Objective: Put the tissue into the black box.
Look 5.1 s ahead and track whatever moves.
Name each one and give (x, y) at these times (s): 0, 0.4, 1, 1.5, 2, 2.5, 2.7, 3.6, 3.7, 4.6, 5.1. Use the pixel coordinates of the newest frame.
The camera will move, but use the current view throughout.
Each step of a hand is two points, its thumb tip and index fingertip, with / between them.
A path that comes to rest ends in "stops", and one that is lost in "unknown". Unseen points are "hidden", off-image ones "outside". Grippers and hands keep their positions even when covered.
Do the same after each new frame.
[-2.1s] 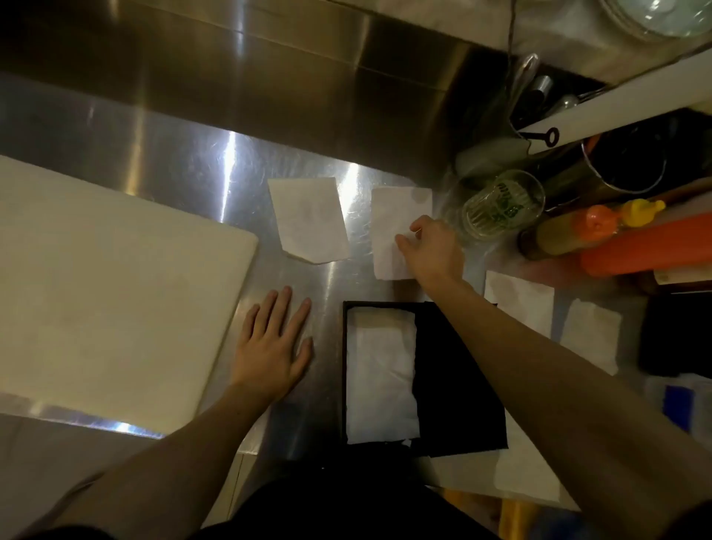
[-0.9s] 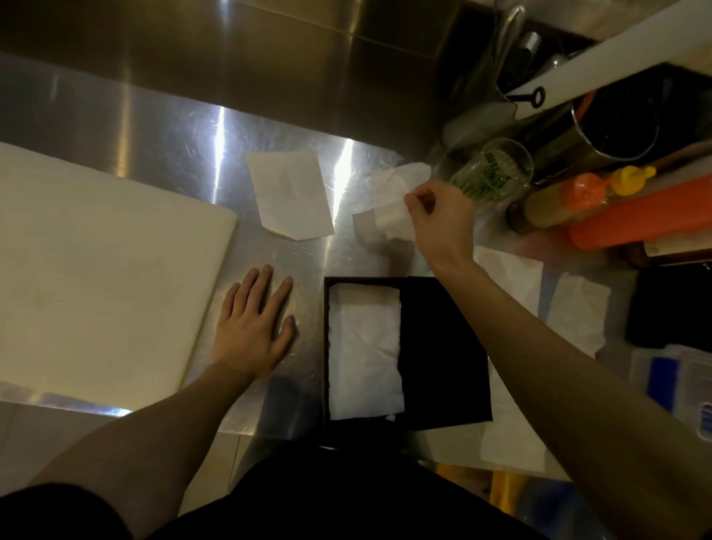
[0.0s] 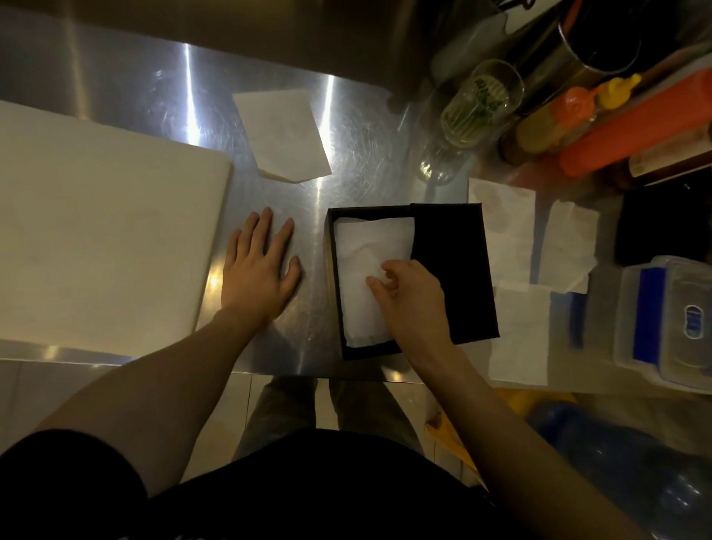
white tissue sheet with a folded corner: (283, 136) (283, 136) (283, 136) (283, 136) (283, 136) (278, 136) (282, 138) (381, 248) (373, 267) (369, 271) (370, 282)
right hand: (372, 279)/(381, 270) (362, 272)/(369, 250) (339, 283)/(351, 240) (347, 175)/(354, 152) (300, 126)/(313, 124) (282, 125)/(297, 126) (291, 124)/(298, 130) (392, 252)/(398, 252) (383, 268)/(392, 261) (344, 293)/(355, 250) (425, 246)/(441, 215)

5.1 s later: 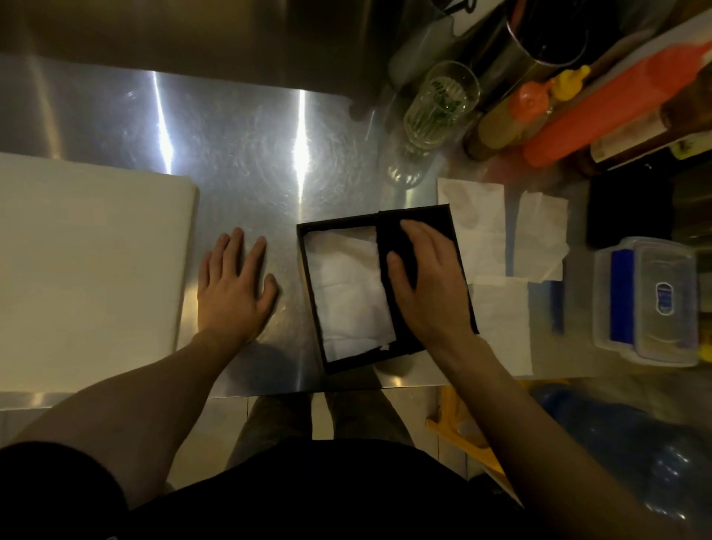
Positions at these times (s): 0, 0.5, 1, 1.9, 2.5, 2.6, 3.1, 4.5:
large white tissue sheet: (475, 228) (475, 228) (467, 228) (400, 250) (346, 281) stops
left hand: (268, 276)/(256, 239) (266, 276)/(256, 240) (267, 275)/(255, 239) (268, 275)/(258, 239) (268, 275)/(256, 240) (268, 275)/(256, 239) (268, 276)/(256, 239) (274, 303)/(259, 266)
right hand: (395, 254)/(408, 221) (479, 228)/(486, 227) (475, 228)/(473, 234) (425, 254)/(426, 248) (347, 286)/(363, 256) (330, 284)/(346, 248) (322, 298)/(324, 256) (509, 325)/(519, 320)

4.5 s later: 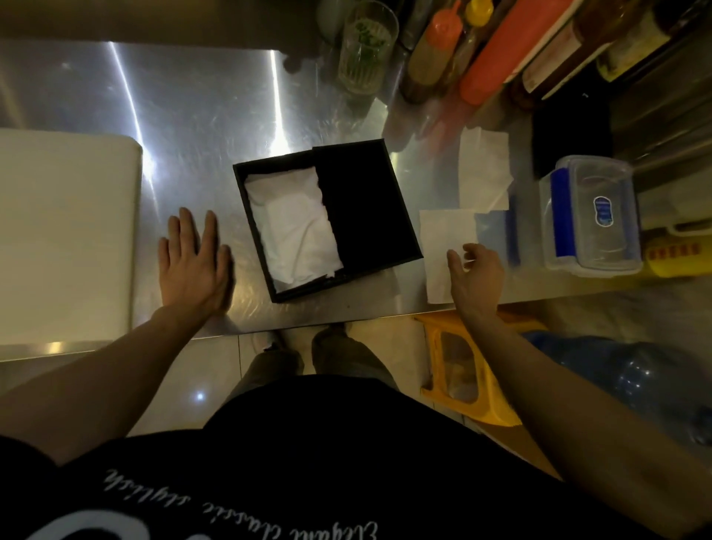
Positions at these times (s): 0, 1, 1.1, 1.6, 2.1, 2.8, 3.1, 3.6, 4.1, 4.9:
white tissue sheet: (447, 254) (409, 216) (375, 198) (288, 226) (289, 228) (290, 234) stops
creased white tissue sheet: (485, 169) (485, 169) (485, 169) (485, 169) (485, 169) (485, 169) (485, 169) (482, 168) (477, 175) (450, 206)
left hand: (223, 249)/(205, 216) (224, 255)/(206, 222) (224, 255)/(207, 221) (224, 255)/(206, 223) (222, 255)/(205, 223) (222, 256)/(204, 223) (223, 254)/(205, 223) (225, 254)/(205, 226) (230, 253)/(210, 236) (235, 250)/(214, 232)
right hand: (453, 250)/(465, 247) (422, 197)/(420, 198) (395, 180)/(394, 181) (295, 212)/(305, 204) (280, 242)/(281, 210) (312, 216)/(320, 181) (425, 177)/(436, 165) (482, 170)/(497, 166) (491, 171)/(492, 168) (461, 192)/(464, 183)

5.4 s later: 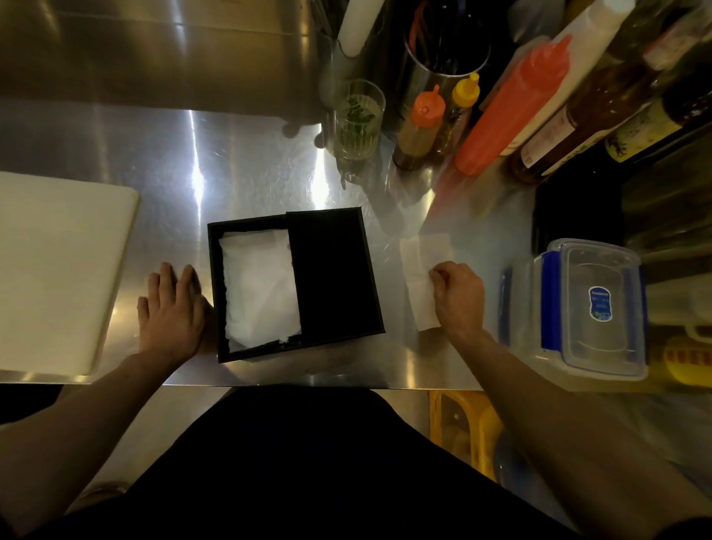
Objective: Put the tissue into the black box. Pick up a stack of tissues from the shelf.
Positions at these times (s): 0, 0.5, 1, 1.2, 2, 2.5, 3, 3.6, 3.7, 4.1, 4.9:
creased white tissue sheet: (428, 281) (358, 234) (274, 267) (276, 282) (293, 279) (291, 280) (297, 280) (297, 280) (297, 280) hidden hidden
left hand: (199, 301)/(187, 276) (199, 300)/(188, 271) (191, 303)/(184, 270) (190, 303)/(184, 270) (191, 302)/(183, 269) (194, 304)/(186, 270) (129, 288)/(139, 266) outside outside unknown
right hand: (434, 269)/(434, 270) (335, 233)/(334, 229) (258, 260)/(265, 256) (250, 276)/(267, 262) (244, 298)/(251, 260) (234, 297)/(247, 258) (192, 278)/(204, 247) outside outside unknown

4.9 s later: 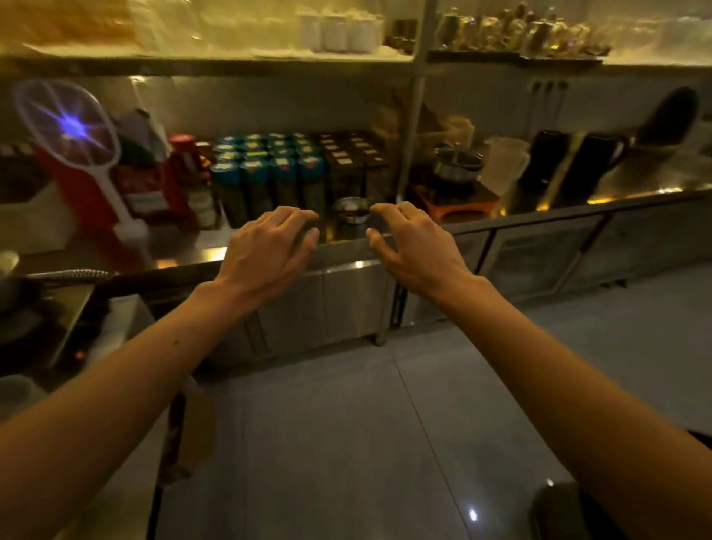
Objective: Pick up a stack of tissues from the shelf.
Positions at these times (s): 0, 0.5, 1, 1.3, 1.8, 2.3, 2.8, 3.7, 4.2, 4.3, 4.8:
left hand: (313, 231)/(313, 216) (300, 122)/(293, 116) (279, 79)/(274, 73) (267, 57)/(262, 48) (265, 51)/(258, 46) (258, 53)/(256, 51) (253, 48)/(253, 46) (248, 50)/(249, 44) stops
right hand: (371, 231)/(374, 204) (341, 120)/(340, 105) (314, 70)/(313, 60) (302, 49)/(299, 38) (311, 43)/(305, 39) (310, 48)/(301, 46) (307, 51)/(297, 45) stops

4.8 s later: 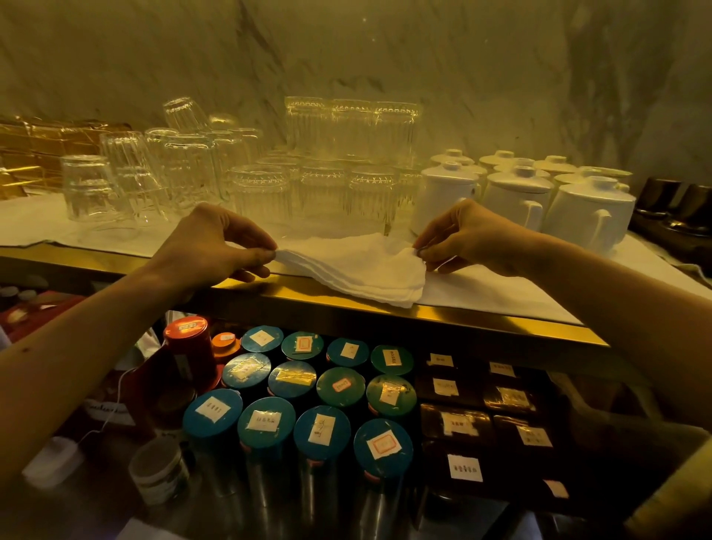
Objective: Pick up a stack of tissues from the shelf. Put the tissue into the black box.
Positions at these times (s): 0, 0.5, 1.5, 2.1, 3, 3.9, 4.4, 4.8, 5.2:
stack of white tissues: (356, 266) (341, 256) outside hidden hidden hidden hidden hidden hidden
left hand: (269, 257)/(275, 247) (247, 251)/(252, 240) outside unknown
right hand: (426, 257)/(414, 250) (414, 252)/(406, 246) outside unknown

